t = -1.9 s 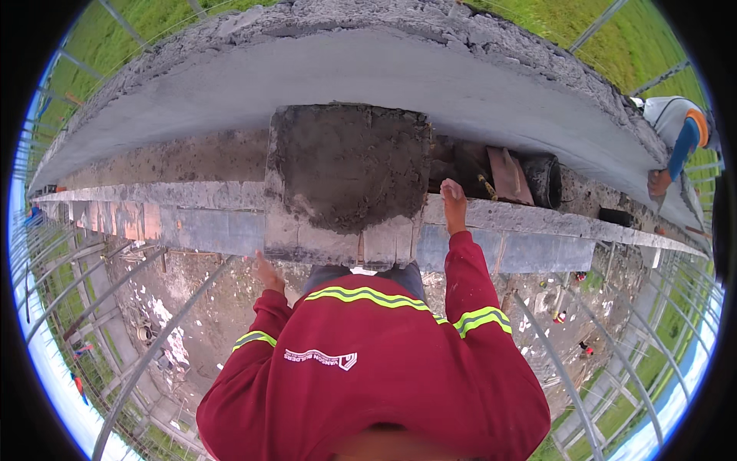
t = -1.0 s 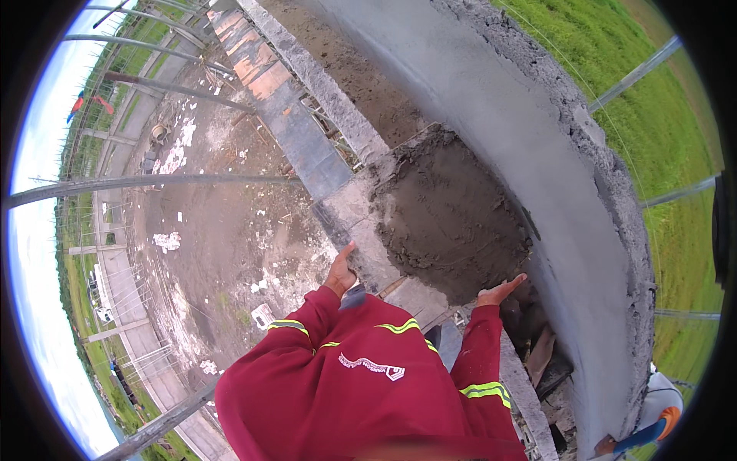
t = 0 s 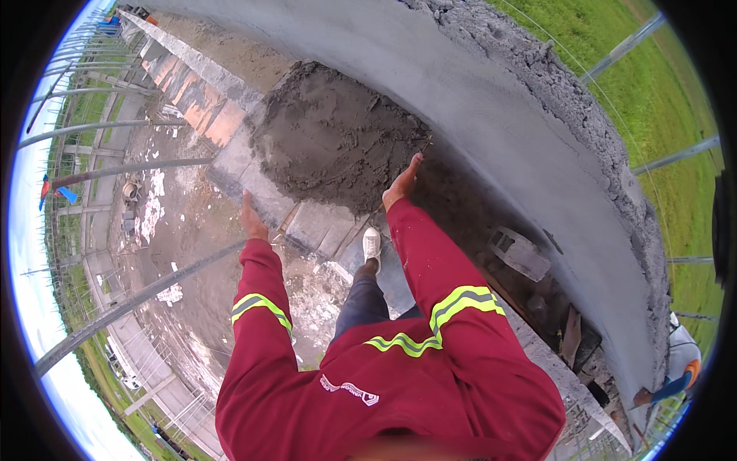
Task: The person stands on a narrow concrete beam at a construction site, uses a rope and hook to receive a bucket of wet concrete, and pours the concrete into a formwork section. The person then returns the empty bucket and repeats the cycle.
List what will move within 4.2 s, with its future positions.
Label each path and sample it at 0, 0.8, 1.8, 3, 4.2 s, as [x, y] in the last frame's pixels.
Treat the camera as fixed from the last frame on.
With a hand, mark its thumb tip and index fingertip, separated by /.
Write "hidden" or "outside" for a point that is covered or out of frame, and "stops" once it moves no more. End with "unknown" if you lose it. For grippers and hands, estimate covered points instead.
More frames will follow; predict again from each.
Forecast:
gray hollow concrete block: [521, 254] [526, 260] [421, 140] [401, 133] hidden
left hand: [244, 191]/[254, 189] [252, 176]/[256, 185] [254, 194]/[263, 203] [248, 200]/[250, 201] [245, 193]/[249, 196]
right hand: [422, 154]/[409, 170] [553, 269]/[552, 275] [457, 186]/[450, 189] [430, 150]/[409, 151] [383, 172]/[390, 172]

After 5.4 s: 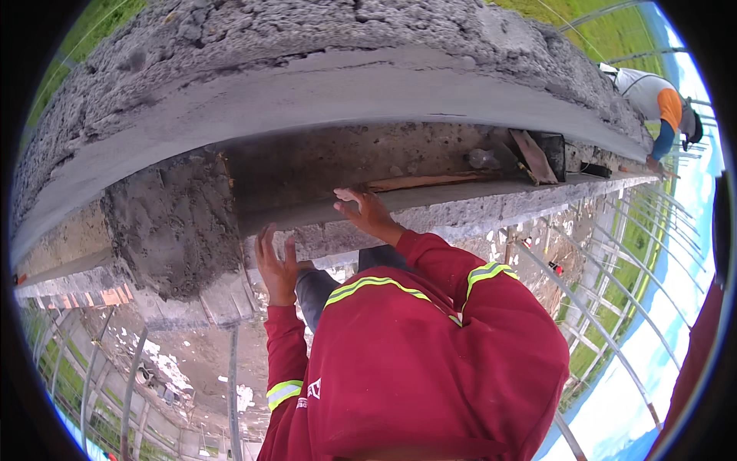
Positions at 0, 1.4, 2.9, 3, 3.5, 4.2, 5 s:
mortar-crusted bucket with wire handle: [548, 156] [548, 156] [526, 222] [507, 231] [320, 292] [122, 345] [107, 360]
left hand: [290, 241]/[271, 227] [461, 216]/[461, 190] [440, 286]/[423, 284] [437, 303]/[427, 303] [383, 334]/[381, 333] outside outside
right hand: [341, 207]/[342, 190] [580, 169]/[586, 170] [595, 201]/[585, 205] [577, 226]/[563, 230] [318, 386]/[273, 357] unknown

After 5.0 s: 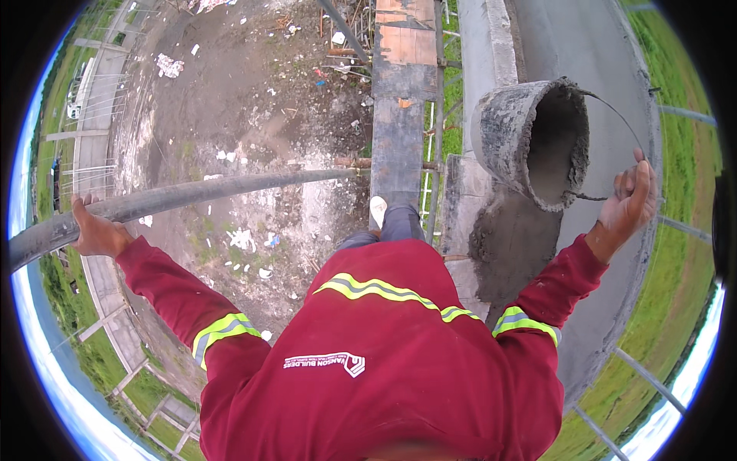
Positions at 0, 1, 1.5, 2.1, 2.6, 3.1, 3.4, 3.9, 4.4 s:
mortar-crusted bucket with wire handle: [531, 143] [538, 158] [552, 147] [565, 124] outside hidden hidden hidden hidden
left hand: [79, 195]/[74, 207] [115, 354]/[119, 381] [211, 81]/[182, 88] [236, 238]/[235, 242] [240, 237]/[249, 265] outside outside unknown
right hand: [644, 164]/[638, 150] [618, 162]/[612, 151] [608, 149]/[604, 139] [637, 134]/[629, 123] outside unknown

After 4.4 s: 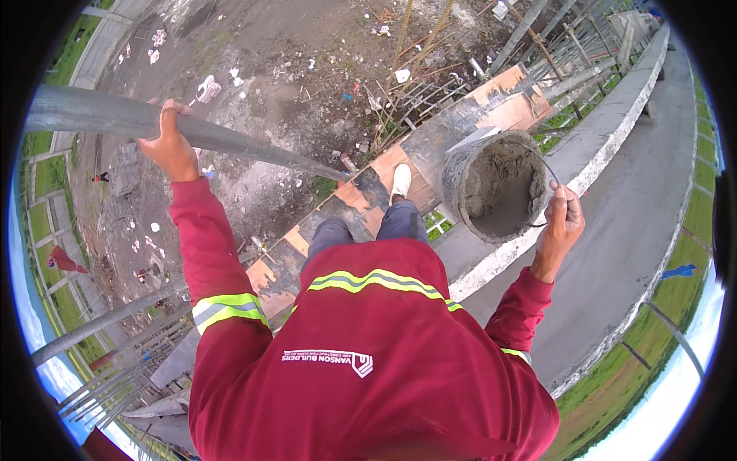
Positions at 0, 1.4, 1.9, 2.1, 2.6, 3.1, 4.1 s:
mortar-crusted bucket with wire handle: [495, 187] [502, 152] [430, 79] stops
yellow hoist rope with hook: [424, 48] [424, 48] [424, 48] [495, 13] [504, 36] [481, 7] [470, 49]
left hand: [170, 103]/[155, 100] [154, 127]/[146, 130] [156, 122]/[146, 129] [159, 118]/[148, 126] stops
right hand: [561, 192]/[553, 186] [524, 143]/[540, 145] [424, 17]/[424, 26] outside [528, 3]/[522, 23] outside [461, 56]/[458, 68]

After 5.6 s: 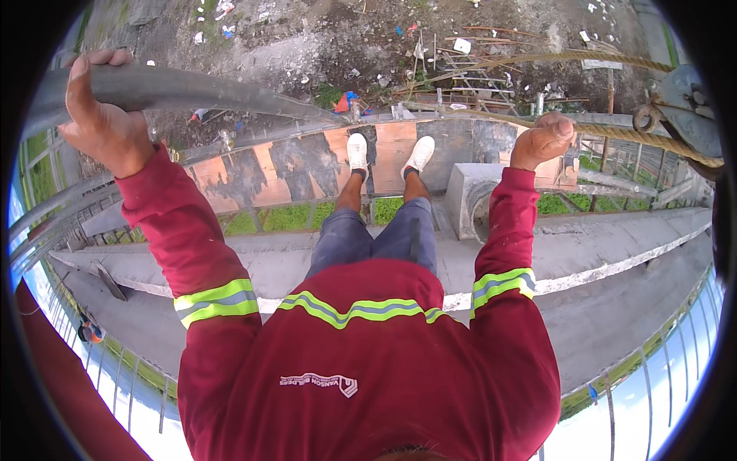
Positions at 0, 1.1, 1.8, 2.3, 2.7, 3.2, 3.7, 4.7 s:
yellow hoist rope with hook: [572, 128] [569, 107] [547, 105] [491, 132] [587, 140] [527, 123] [503, 147] [574, 117]
right hand: [557, 133]/[540, 131] [577, 108]/[569, 106] [532, 108]/[528, 108] [480, 126]/[474, 132] [640, 149]/[608, 134] [506, 125]/[506, 124] [495, 143]/[490, 147] [573, 119]/[565, 119]

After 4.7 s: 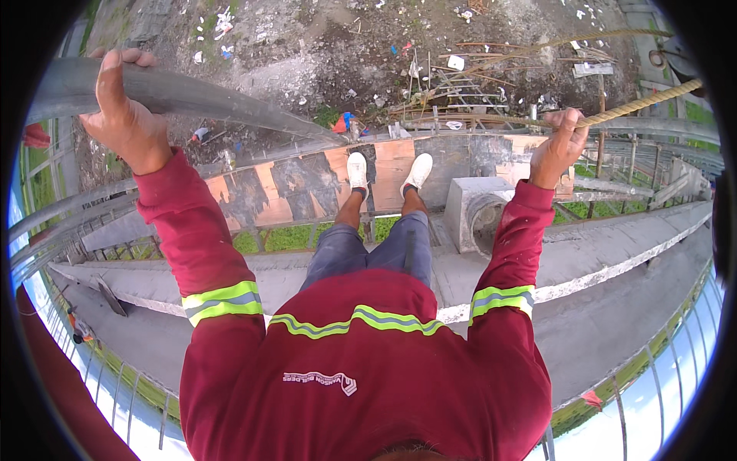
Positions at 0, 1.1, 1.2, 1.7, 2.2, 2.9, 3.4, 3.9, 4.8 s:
yellow hoist rope with hook: [564, 123] [571, 149] [515, 152] [584, 163] [589, 141] [573, 138] [563, 149] [550, 155] [565, 171]
left hand: [117, 55]/[107, 51] [110, 64]/[112, 58] [112, 61]/[115, 55] [114, 63]/[107, 55] [123, 53]/[115, 49] [117, 57]/[107, 52] [118, 60]/[79, 80] [497, 46]/[487, 19] [535, 67]/[527, 77]
right hand: [562, 124]/[555, 125] [564, 155]/[545, 153] [505, 151]/[496, 159] [625, 169]/[600, 160] [596, 139]/[587, 135] [558, 134]/[558, 130] [555, 143]/[543, 147] [530, 148]/[521, 155] [564, 188]/[551, 200]

